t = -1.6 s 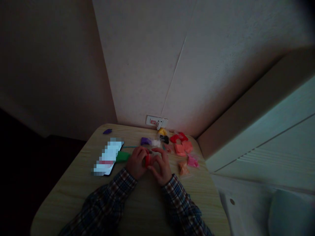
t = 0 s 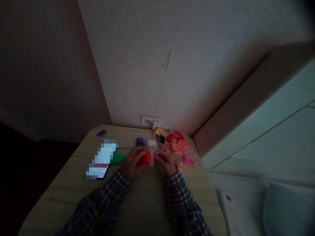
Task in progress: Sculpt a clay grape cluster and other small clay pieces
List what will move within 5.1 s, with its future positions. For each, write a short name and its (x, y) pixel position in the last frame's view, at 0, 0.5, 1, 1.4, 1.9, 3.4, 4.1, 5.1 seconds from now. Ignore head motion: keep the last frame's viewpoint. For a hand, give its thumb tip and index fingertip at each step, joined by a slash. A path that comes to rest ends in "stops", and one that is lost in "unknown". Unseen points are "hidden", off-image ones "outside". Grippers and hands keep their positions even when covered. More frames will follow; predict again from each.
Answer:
right hand: (155, 156)/(154, 158) (154, 158)/(153, 157) (154, 158)/(153, 158) (154, 159)/(152, 159) (154, 159)/(153, 159) (150, 160)/(150, 164) (151, 161)/(151, 166) (150, 162)/(149, 168)

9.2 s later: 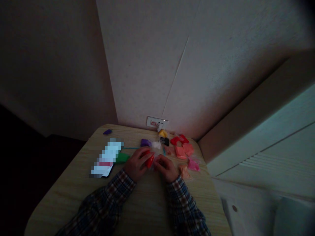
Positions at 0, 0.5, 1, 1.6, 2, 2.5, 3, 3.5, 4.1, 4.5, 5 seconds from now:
right hand: (154, 163)/(155, 165) (158, 162)/(156, 165) (157, 163)/(156, 165) (158, 160)/(159, 166) (159, 161)/(161, 166) (159, 162)/(157, 161) (160, 162)/(158, 163) (160, 162)/(157, 161) (160, 163)/(158, 163) (159, 162)/(157, 162) (158, 164)/(158, 163)

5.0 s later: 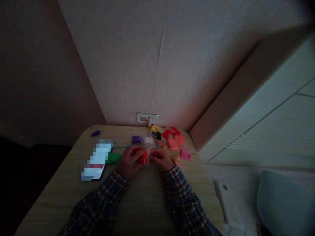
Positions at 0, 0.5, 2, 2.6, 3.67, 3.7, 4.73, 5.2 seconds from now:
red clay packet: (143, 157) (143, 158) (143, 158) (143, 158) (143, 155) (143, 155) (149, 148) (149, 149)

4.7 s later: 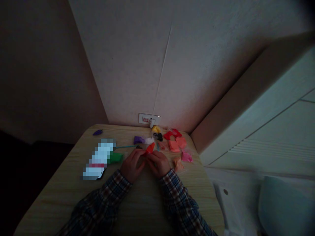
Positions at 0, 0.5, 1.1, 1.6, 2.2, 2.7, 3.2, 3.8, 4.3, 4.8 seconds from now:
red clay packet: (150, 149) (151, 150) (149, 148) (149, 148) (148, 150) (149, 148) (149, 148) (148, 149) (149, 149) (146, 154)
left hand: (144, 159)/(147, 153) (142, 159)/(146, 154) (142, 158)/(144, 159) (143, 158)/(145, 159) (143, 157)/(145, 160) (143, 156)/(146, 156) (142, 157)/(145, 159) (141, 157)/(141, 158) (143, 157)/(145, 156) (148, 163)/(152, 152)
right hand: (148, 159)/(144, 158) (147, 160)/(144, 160) (147, 160)/(145, 161) (148, 161)/(147, 163) (147, 158)/(146, 159) (147, 159)/(145, 160) (146, 159)/(145, 164) (146, 163)/(146, 166) (153, 159)/(152, 164) (150, 164)/(150, 167)

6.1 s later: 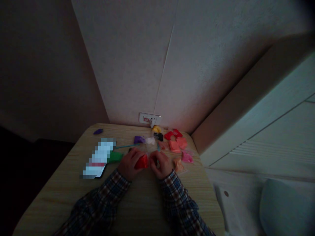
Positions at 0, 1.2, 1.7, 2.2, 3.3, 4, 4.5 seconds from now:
red clay packet: (142, 162) (138, 157) (131, 150) (128, 157) (125, 158) (128, 160) (128, 161)
left hand: (143, 164)/(145, 155) (138, 158)/(140, 151) (135, 152)/(134, 150) (138, 155)/(131, 158) (135, 153)/(129, 160) (138, 155)/(134, 163) (139, 156)/(133, 165)
right hand: (152, 160)/(151, 162) (156, 159)/(153, 158) (154, 155)/(157, 158) (154, 161)/(157, 158) (161, 159)/(160, 158) stops

